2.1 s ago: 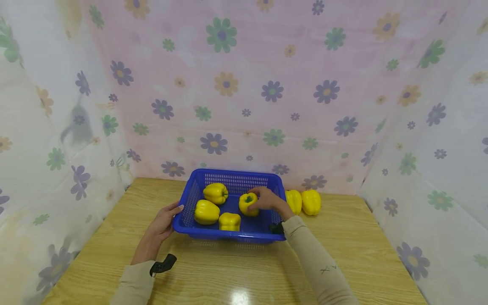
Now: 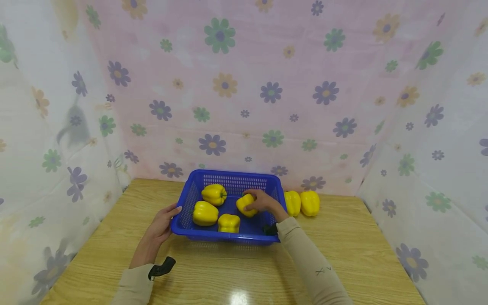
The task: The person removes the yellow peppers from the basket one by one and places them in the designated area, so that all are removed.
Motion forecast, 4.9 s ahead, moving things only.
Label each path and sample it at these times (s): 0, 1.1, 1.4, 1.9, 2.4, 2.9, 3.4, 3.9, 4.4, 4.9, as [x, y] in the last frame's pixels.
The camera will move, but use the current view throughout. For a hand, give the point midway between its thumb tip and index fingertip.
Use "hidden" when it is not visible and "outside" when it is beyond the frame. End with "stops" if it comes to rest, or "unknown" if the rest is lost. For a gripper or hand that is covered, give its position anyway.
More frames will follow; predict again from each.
yellow bell pepper: [247, 205] [254, 198] [257, 198] [258, 199] [260, 199] [266, 195] [270, 198] [279, 203] [292, 213] [304, 225]
right hand: [248, 202] [257, 194] [261, 193] [263, 194] [266, 193] [273, 191] [278, 193] [288, 200] [302, 210] [315, 223]

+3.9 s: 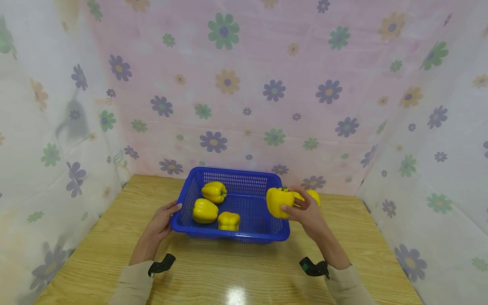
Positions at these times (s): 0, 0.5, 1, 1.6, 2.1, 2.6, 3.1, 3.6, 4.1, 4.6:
yellow bell pepper: [280, 202] [293, 212] [305, 225] [310, 239] [314, 242] [321, 238] [330, 222] [332, 210] [332, 207] [331, 205]
right hand: [289, 199] [303, 209] [315, 223] [321, 235] [324, 237] [331, 234] [341, 219] [341, 205] [342, 202] [341, 199]

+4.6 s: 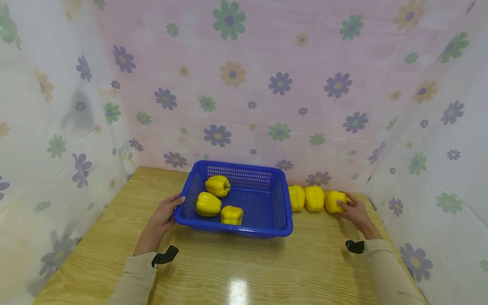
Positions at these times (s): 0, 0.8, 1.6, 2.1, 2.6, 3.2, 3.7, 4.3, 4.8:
right hand: [346, 196] [344, 194] [345, 195] [329, 200] [296, 202] [253, 182] [243, 195] [239, 211] [241, 203]

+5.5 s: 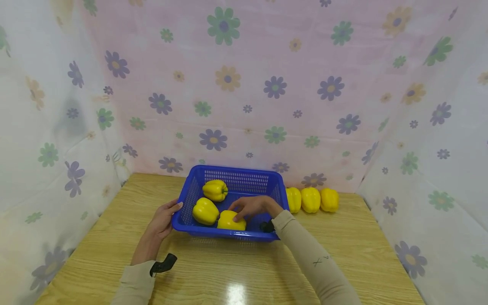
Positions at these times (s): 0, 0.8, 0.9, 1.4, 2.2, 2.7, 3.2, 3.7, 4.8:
yellow bell pepper: [231, 221] [237, 219] [239, 219] [242, 218] [242, 213] [242, 207] [243, 202] [252, 197] [293, 220]
right hand: [234, 219] [239, 216] [240, 216] [243, 214] [244, 208] [244, 202] [245, 198] [256, 192] [303, 216]

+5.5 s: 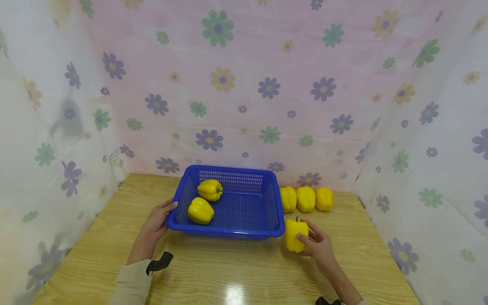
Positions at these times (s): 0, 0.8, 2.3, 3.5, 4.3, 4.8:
yellow bell pepper: [296, 236] [291, 227] stops
right hand: [305, 227] [299, 218] [300, 218] [288, 188] [255, 172] [247, 175]

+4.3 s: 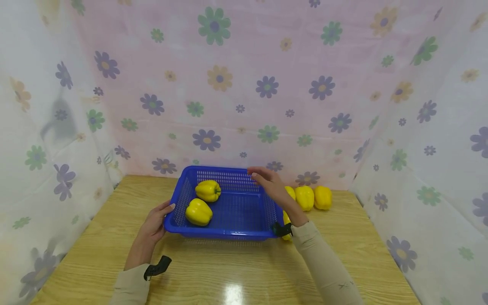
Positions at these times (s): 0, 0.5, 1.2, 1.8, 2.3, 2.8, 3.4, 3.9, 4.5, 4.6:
yellow bell pepper: [208, 191] [208, 191] [208, 191] [208, 191] [208, 191] [207, 191] [206, 191] [210, 191] [229, 194] [231, 195]
right hand: [254, 173] [246, 175] [245, 186] [233, 186] [224, 189] [219, 191] [217, 191] [220, 190] [231, 187] [232, 188]

